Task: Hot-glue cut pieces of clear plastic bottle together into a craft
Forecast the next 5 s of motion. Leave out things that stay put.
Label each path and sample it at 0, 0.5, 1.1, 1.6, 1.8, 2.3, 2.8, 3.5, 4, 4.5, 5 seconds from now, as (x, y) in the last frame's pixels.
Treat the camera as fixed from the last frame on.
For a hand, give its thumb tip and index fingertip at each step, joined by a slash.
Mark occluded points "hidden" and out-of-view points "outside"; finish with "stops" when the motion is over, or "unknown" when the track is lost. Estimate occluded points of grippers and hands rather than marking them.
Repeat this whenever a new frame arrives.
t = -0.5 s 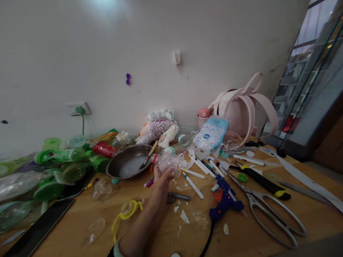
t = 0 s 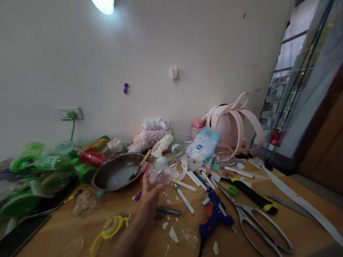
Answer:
clear bottle top piece with red neck ring: (159, 175) (166, 177) (168, 184) (166, 183) (165, 183) (162, 182) (170, 186) (170, 186) (169, 187) stops
clear ribbed bottle bottom piece: hidden hidden (191, 203) (182, 196) (182, 195) (184, 193) (193, 196) (190, 200) (187, 202) (199, 202) (192, 209)
left hand: (162, 182)/(154, 169) (166, 192)/(161, 172) (171, 191)/(173, 178) (168, 184)/(175, 178) (167, 183)/(174, 179) (167, 181)/(173, 178) (170, 185)/(167, 185) (167, 191)/(167, 199) (163, 196)/(160, 204) (152, 189)/(155, 188) (173, 186)/(166, 178)

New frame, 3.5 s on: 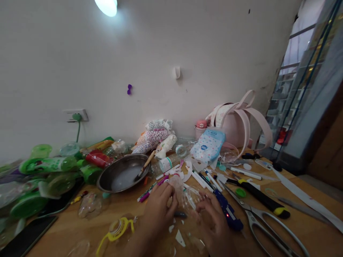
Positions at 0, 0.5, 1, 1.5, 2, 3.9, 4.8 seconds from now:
clear bottle top piece with red neck ring: (176, 188) (175, 189) (175, 191) (175, 192) (176, 190) (173, 194) (171, 194)
clear ribbed bottle bottom piece: (197, 203) (194, 205) (206, 206) (199, 211) (194, 210) (188, 205) (184, 201)
left hand: (174, 193)/(174, 202) (169, 199)/(167, 207) (158, 191)/(161, 189) (179, 188)/(171, 179) (175, 190)/(175, 186) (173, 187)/(181, 185) unknown
right hand: (194, 209)/(194, 215) (190, 215)/(195, 227) (206, 219)/(211, 224) (190, 224)/(199, 201) (192, 215)/(201, 192) (189, 211)/(184, 195) (182, 201)/(179, 193)

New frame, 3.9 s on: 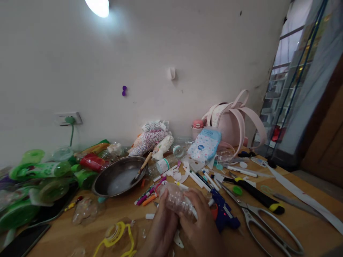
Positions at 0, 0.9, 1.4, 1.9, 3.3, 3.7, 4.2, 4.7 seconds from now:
clear bottle top piece with red neck ring: (170, 195) (168, 195) (167, 194) (170, 196) (154, 186) (147, 180) (151, 182) (150, 183)
clear ribbed bottle bottom piece: (186, 206) (181, 201) (182, 202) (182, 207) (172, 191) (167, 184) stops
right hand: (187, 211)/(182, 195) (179, 201)/(176, 194) (178, 201)/(177, 193) (178, 207)/(178, 197) (169, 194)/(174, 180) (166, 189)/(169, 189) (168, 187)/(167, 185) (170, 187)/(167, 188)

